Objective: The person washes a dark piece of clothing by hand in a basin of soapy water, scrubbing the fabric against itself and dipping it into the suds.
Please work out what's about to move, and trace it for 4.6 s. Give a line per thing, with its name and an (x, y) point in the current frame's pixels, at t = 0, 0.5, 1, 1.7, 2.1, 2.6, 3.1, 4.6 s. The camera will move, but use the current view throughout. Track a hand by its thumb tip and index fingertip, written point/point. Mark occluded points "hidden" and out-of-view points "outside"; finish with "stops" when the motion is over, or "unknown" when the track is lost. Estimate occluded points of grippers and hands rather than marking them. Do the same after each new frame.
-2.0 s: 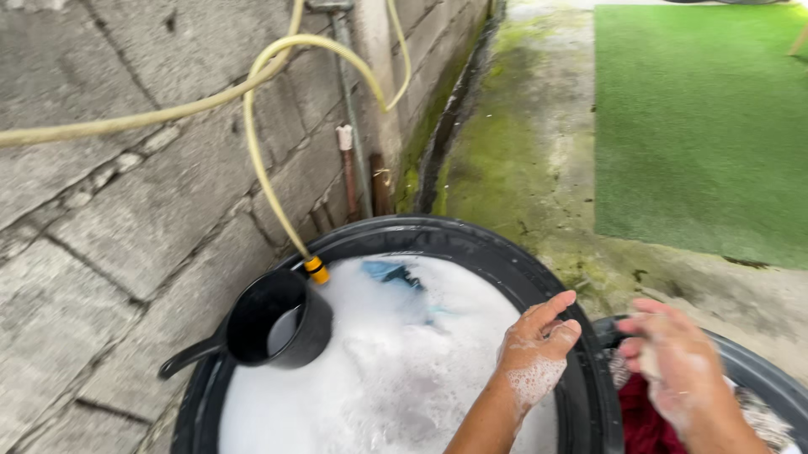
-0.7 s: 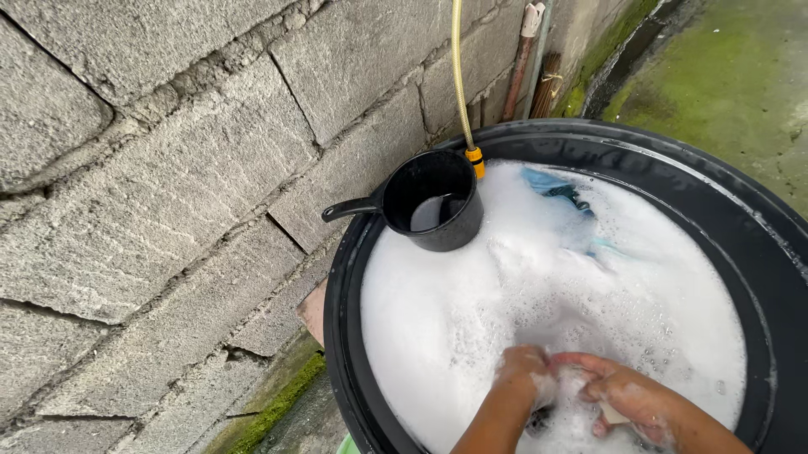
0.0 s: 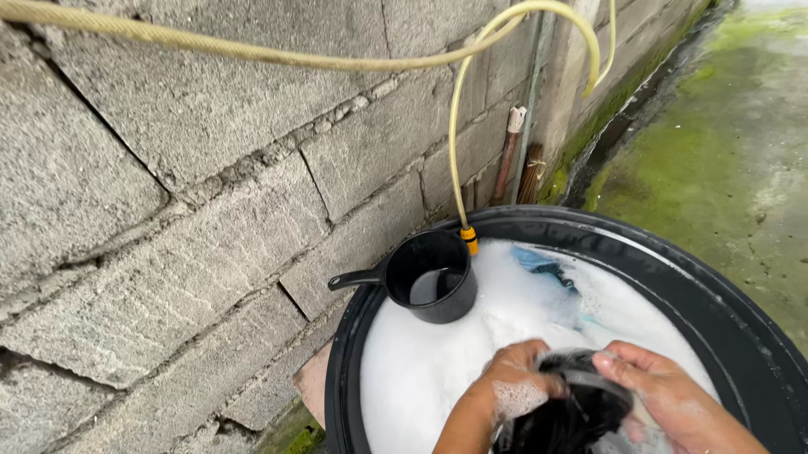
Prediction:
dark garment: (568, 410) (591, 359) (593, 360) (596, 321) (649, 378) hidden hidden (629, 418)
left hand: (570, 392)/(559, 370) (581, 307)/(587, 304) (617, 317)/(649, 323) (610, 315)/(644, 321) (627, 321)/(650, 325) (637, 294)/(665, 322) (634, 325)/(650, 347) (623, 366)/(633, 363)
right hand: (593, 354)/(589, 375) (606, 361)/(605, 360) (663, 296)/(638, 299) (655, 322)/(624, 297) (668, 317)/(638, 302) (634, 330)/(624, 358) (591, 379)/(593, 385) (653, 317)/(655, 345)

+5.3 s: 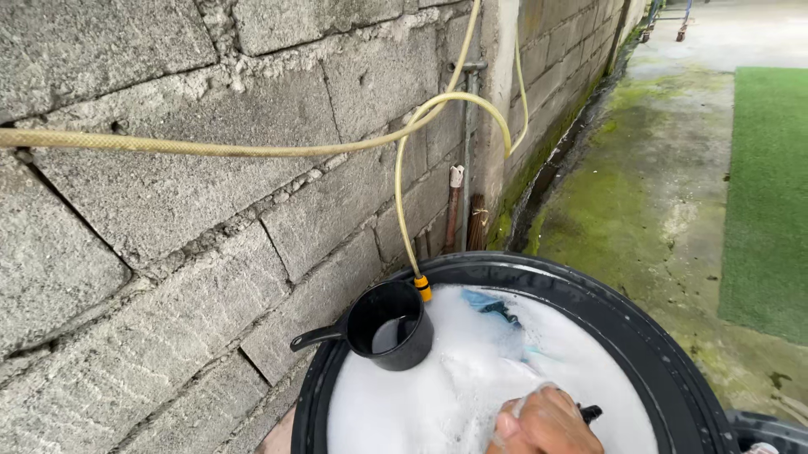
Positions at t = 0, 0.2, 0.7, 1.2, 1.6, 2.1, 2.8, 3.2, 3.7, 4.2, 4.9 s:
dark garment: (588, 414) (553, 415) (479, 367) (561, 410) (538, 418) (536, 411) (550, 409) hidden hidden hidden outside
left hand: (552, 379)/(558, 366) (540, 384)/(549, 369) (518, 368)/(520, 353) (541, 384)/(541, 393) (524, 386)/(523, 380) (525, 408)/(518, 388) (531, 392)/(522, 398) (541, 348)/(558, 368) (552, 358)/(567, 377) (551, 371)/(564, 389) (566, 391)/(578, 409)
right hand: (517, 415)/(527, 434) (566, 374)/(555, 357) (526, 396)/(518, 381) (569, 354)/(572, 366) (571, 412)/(562, 390) (564, 407)/(554, 390) (587, 398)/(600, 395) (524, 357)/(525, 364) (510, 372)/(521, 383) (523, 366)/(536, 386) (552, 369)/(561, 386)

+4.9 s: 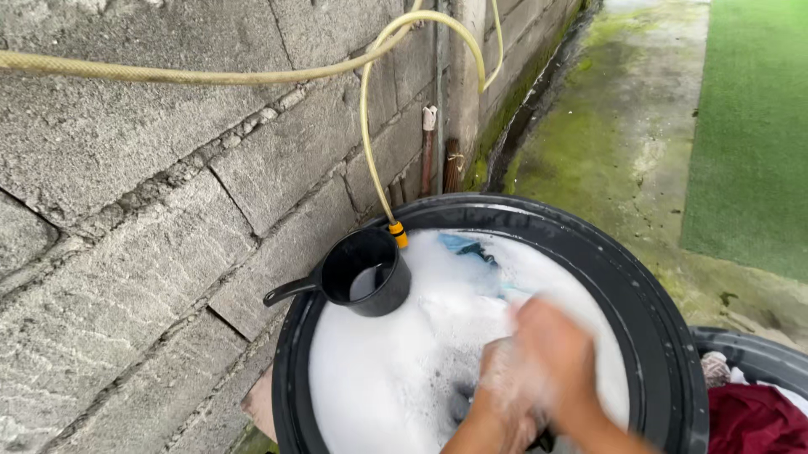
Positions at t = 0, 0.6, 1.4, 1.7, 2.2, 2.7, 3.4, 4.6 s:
dark garment: (545, 439) (555, 434) hidden hidden (548, 395) (557, 396) (543, 386) (551, 390)
left hand: (540, 333)/(551, 349) (539, 331)/(541, 358) (540, 330)/(547, 356) (531, 332)/(539, 356) (538, 339)/(545, 361) (538, 336)/(540, 358) (505, 319)/(497, 368) (532, 317)/(543, 330)
right hand: (526, 313)/(535, 329) (528, 324)/(535, 323) (505, 339)/(520, 359) (494, 325)/(513, 348) (503, 318)/(523, 347) (558, 276)/(553, 292) (564, 323)/(569, 319) (523, 299)/(526, 314)

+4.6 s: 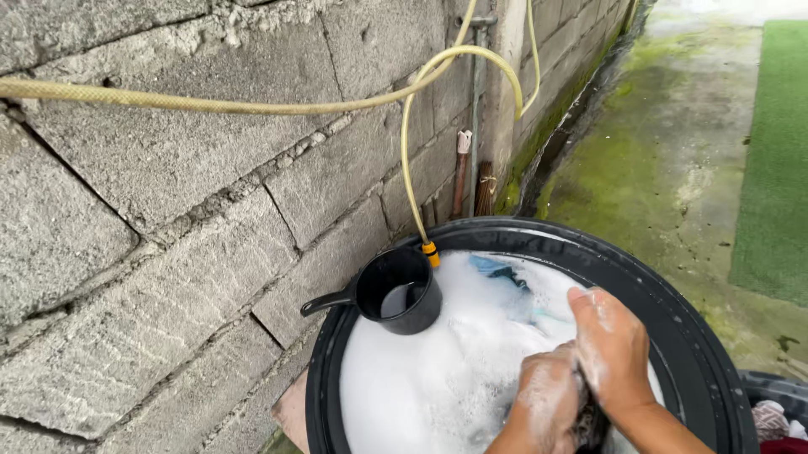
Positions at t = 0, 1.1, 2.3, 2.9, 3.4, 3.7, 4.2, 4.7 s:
dark garment: (588, 416) hidden hidden outside (557, 412) (555, 426) (574, 390) hidden
left hand: (569, 340)/(580, 354) (559, 339)/(572, 349) (557, 351)/(572, 356) (553, 356)/(567, 358) (552, 324)/(572, 356) (542, 308)/(547, 326) (545, 318)/(548, 353) (558, 318)/(584, 347)
right hand: (561, 322)/(563, 337) (543, 329)/(549, 347) (529, 340)/(538, 354) (538, 338)/(551, 364) (573, 304)/(579, 323) (558, 303)/(535, 319) (595, 312)/(595, 313) (565, 305)/(575, 329)

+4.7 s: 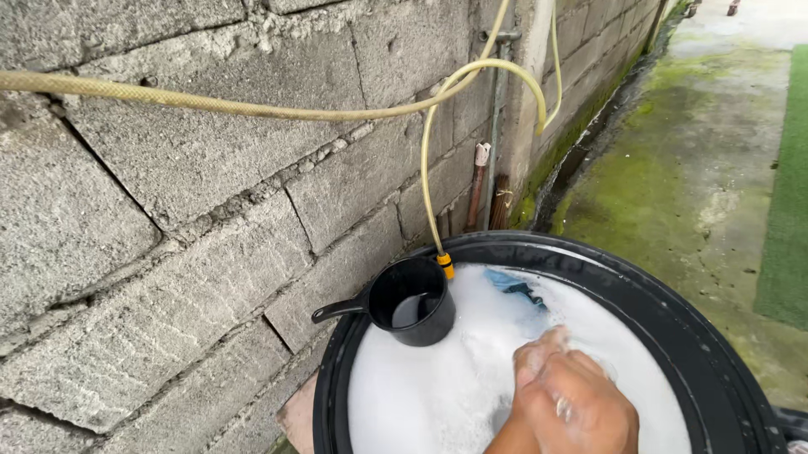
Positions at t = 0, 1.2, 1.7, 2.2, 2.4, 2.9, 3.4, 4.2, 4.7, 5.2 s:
dark garment: hidden outside outside (579, 442) (557, 435) (596, 451) (597, 449) (598, 446) (620, 443) (639, 426)
left hand: (571, 330)/(597, 360) (596, 366)/(625, 387) (586, 357)/(606, 376) (576, 372)/(590, 389) (547, 361)/(564, 373) (578, 369)/(595, 380) (576, 361)/(592, 366) (582, 318)/(567, 371) (587, 358)/(600, 369) (619, 354)/(638, 370)
right hand: (578, 317)/(587, 342) (611, 396)/(629, 422) (597, 389)/(612, 407) (577, 326)/(581, 346) (558, 371)/(548, 379) (551, 335)/(560, 358) (541, 361)/(560, 370) (592, 371)/(578, 375) (594, 313)/(603, 342) (616, 305)/(633, 331)

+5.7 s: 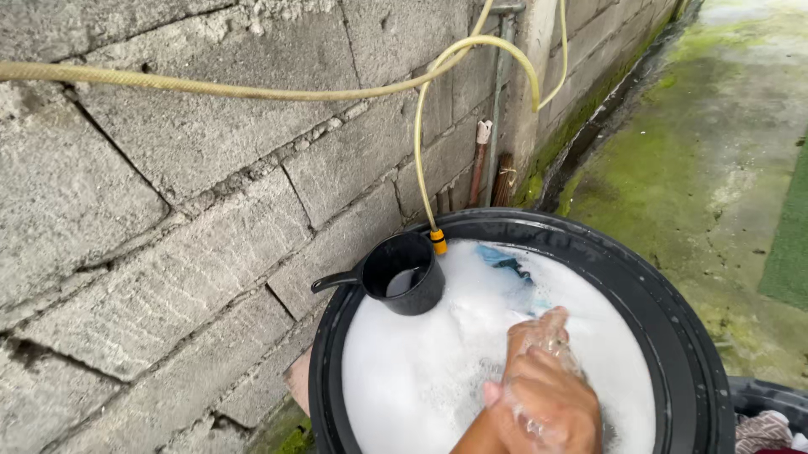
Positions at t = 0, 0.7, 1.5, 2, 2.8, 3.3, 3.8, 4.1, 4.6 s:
dark garment: (567, 397) (560, 412) (561, 400) (561, 393) (562, 390) (563, 388) (540, 414) (587, 362) (550, 451)
left hand: (564, 325)/(578, 340) (559, 325)/(572, 340) (553, 326)/(565, 343) (549, 330)/(564, 336) (540, 326)/(561, 344) (556, 327)/(570, 342) (528, 290)/(522, 332) (532, 307)/(536, 351) (562, 330)/(573, 350)
right hand: (553, 312)/(565, 329) (548, 309)/(561, 323) (489, 384)/(516, 404) (559, 307)/(568, 323) (505, 381)/(519, 387) (583, 301)/(589, 318) (536, 323)/(503, 334) (663, 265)/(637, 260) (555, 295)/(563, 312)

